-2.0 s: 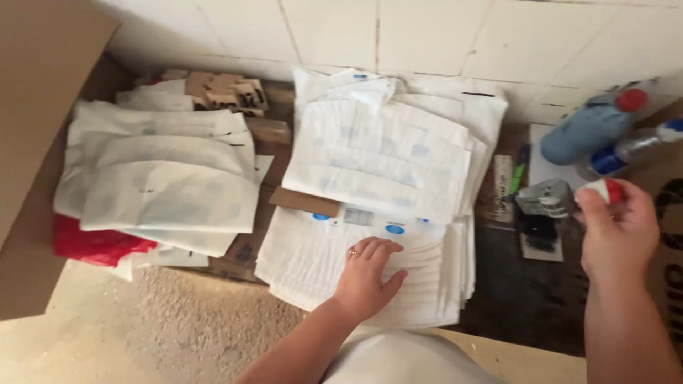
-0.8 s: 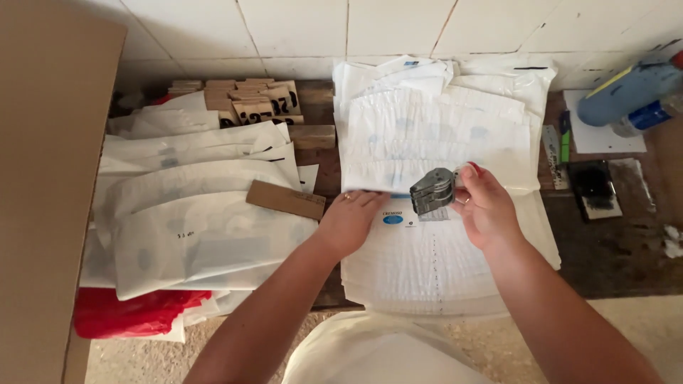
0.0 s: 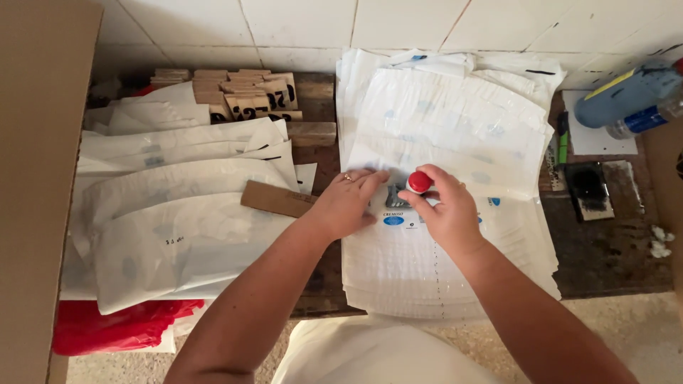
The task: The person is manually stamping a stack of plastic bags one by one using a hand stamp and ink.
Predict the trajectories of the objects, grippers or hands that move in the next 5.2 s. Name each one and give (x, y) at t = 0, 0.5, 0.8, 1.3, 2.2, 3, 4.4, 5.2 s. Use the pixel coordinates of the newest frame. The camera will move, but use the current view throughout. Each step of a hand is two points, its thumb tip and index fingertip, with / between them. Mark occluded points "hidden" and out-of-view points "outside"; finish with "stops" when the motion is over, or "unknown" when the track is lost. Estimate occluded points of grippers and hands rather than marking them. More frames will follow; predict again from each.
metal hand stamp with red knob: (409, 189) (468, 187) (484, 221) (460, 242) (447, 197) (479, 234) (476, 237) (410, 212)
left hand: (372, 222)/(385, 175) (364, 243)/(376, 218) (359, 232)/(364, 220) (373, 197)/(379, 191) (371, 190)/(372, 190) (364, 231)/(374, 234) (376, 230)/(373, 226) (389, 207)/(384, 202)
right hand: (403, 193)/(420, 168) (486, 184)/(505, 168) (509, 219)/(524, 205) (482, 241)/(493, 223) (459, 198)/(484, 177) (499, 230)/(511, 216) (500, 235)/(511, 219) (400, 219)/(416, 197)

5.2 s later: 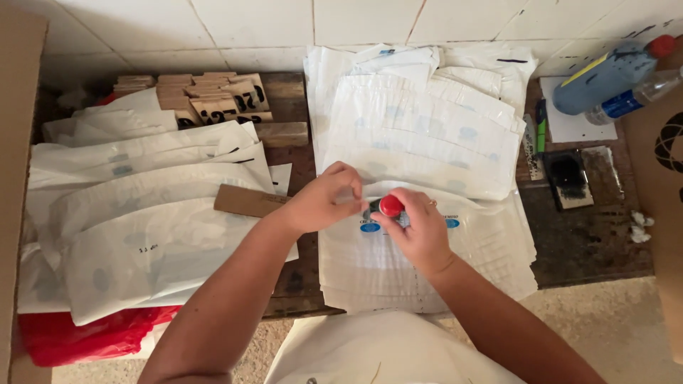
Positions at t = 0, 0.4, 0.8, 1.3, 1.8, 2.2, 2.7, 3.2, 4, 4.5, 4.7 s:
metal hand stamp with red knob: (384, 208) (430, 193) (416, 225) (406, 191) (418, 237) (387, 206) (612, 177) (601, 164) (565, 173) (435, 237) (393, 225)
left hand: (363, 204)/(359, 200) (341, 238)/(350, 222) (353, 206)/(350, 202) (343, 245)/(358, 228) (352, 208)/(351, 205) (354, 225)/(360, 219) (333, 217)/(344, 226) (334, 223)/(347, 227) (338, 249)/(351, 239) (351, 218)/(350, 219) (353, 213)/(351, 213)
right hand: (375, 215)/(390, 193) (449, 182)/(463, 173) (423, 232)/(441, 203) (411, 188)/(429, 166) (417, 247)/(429, 222) (382, 207)/(397, 183) (632, 178)/(666, 162) (612, 162)/(628, 142) (581, 173)/(597, 152) (444, 245)/(454, 221) (394, 233)/(412, 208)

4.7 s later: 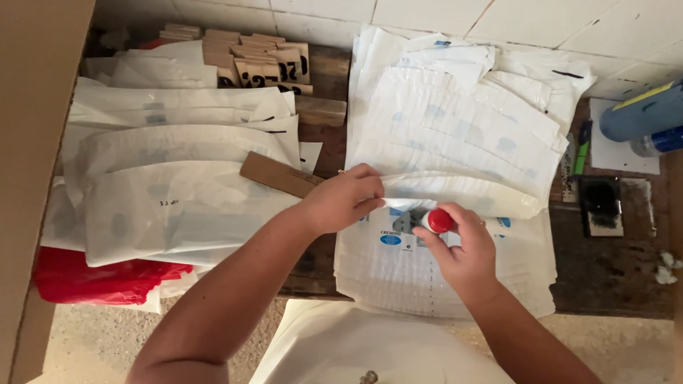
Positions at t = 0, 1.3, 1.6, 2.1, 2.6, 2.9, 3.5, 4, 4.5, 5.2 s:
metal hand stamp with red knob: (419, 221) (445, 227) (457, 216) (506, 248) (422, 240) (416, 221) (471, 232) (420, 252) (451, 227) (466, 280)
left hand: (379, 203)/(376, 202) (381, 167)/(382, 158) (357, 244)/(362, 234) (363, 232)/(367, 233) (382, 206)/(382, 199) (373, 241)/(394, 209) (365, 245)/(369, 237) (381, 211)/(383, 213) (357, 262)/(368, 248) (376, 227)/(379, 227)
right hand: (419, 229)/(443, 206) (476, 207)/(461, 194) (490, 196)/(473, 184) (545, 235)/(538, 223) (417, 247)/(436, 225) (414, 229)/(434, 206) (505, 226)/(506, 217) (417, 262)/(438, 236) (465, 226)/(485, 206) (477, 286)/(503, 261)

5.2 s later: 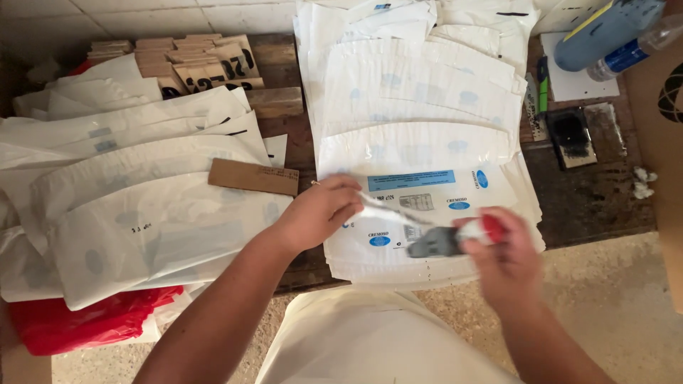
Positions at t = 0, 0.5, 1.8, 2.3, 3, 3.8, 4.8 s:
metal hand stamp with red knob: (454, 238) (408, 201) (478, 209) (399, 224) (640, 127) (605, 110) (412, 232)
left hand: (358, 206)/(360, 206) (350, 254)/(361, 240) (360, 237)/(359, 236) (367, 241)/(368, 239) (364, 252)/(367, 251) (364, 240)/(368, 226) (360, 172)/(366, 147)
right hand: (466, 241)/(485, 211) (413, 206)/(428, 180) (502, 206)/(512, 187) (390, 230)/(401, 205) (651, 130)/(682, 105) (613, 104)/(633, 83) (413, 246)/(422, 216)

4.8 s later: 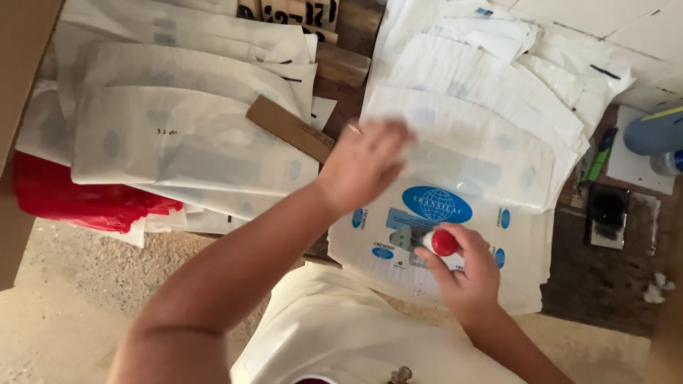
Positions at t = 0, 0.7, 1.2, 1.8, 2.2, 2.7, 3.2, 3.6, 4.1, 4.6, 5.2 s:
metal hand stamp with red knob: (424, 240) (501, 261) (405, 243) (478, 252) (475, 294) (403, 240) (474, 260) (478, 279) (473, 292) (410, 231) (483, 252)
stack of white plastic bags with blue logos: (440, 226) (430, 231) (428, 224) (431, 231) (431, 232) (430, 232) (433, 233) (434, 234) (431, 235) (433, 238) (437, 234)
left hand: (398, 163)/(415, 140) (370, 222)/(365, 224) (377, 214)/(383, 209) (355, 241)/(360, 236) (371, 223)/(370, 226) (357, 258)/(354, 254) (348, 239)/(350, 236) (347, 243)/(352, 240) (368, 221)/(369, 224) (372, 241)/(369, 239) (363, 226)/(357, 231)
right hand: (419, 253)/(440, 229) (529, 268)/(548, 248) (399, 254)/(421, 238) (513, 253)/(518, 242) (497, 306)/(513, 279) (398, 251)/(417, 229) (501, 264)/(516, 248) (505, 285)/(520, 270) (496, 304)/(516, 280) (397, 233)/(422, 217) (518, 258)/(528, 243)

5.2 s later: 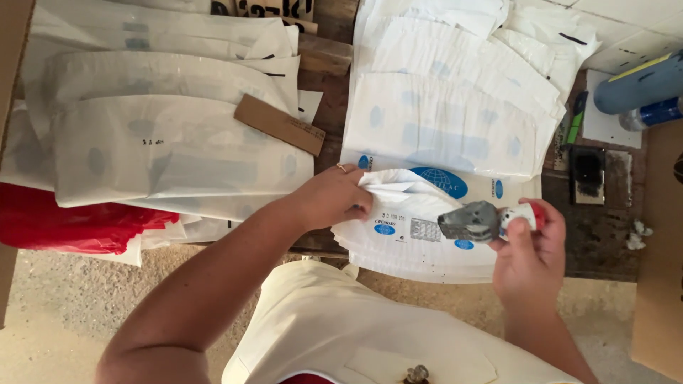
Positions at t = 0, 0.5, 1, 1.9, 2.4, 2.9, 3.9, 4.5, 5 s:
metal hand stamp with red knob: (486, 222) (485, 242) (482, 246) (424, 189) (474, 166) (646, 170) (531, 162) (424, 180) (483, 201)
stack of white plastic bags with blue logos: (438, 211) (437, 211) (437, 210) (443, 189) (439, 196) (439, 196) (449, 203) (441, 198) (433, 201)
left hand: (364, 214)/(359, 219) (354, 214)/(350, 217) (357, 216)/(352, 216) (394, 115)/(395, 121) (356, 203)/(366, 190) (370, 180)/(369, 176) (398, 136)/(378, 112) (355, 212)/(369, 191) (384, 172)/(369, 179)
right hand: (519, 222)/(526, 207) (515, 243)/(520, 224) (509, 248)/(518, 226) (422, 199)/(448, 176) (487, 166)/(519, 146) (656, 174)/outside (553, 161)/(575, 133) (423, 192)/(444, 162) (502, 206)/(525, 183)

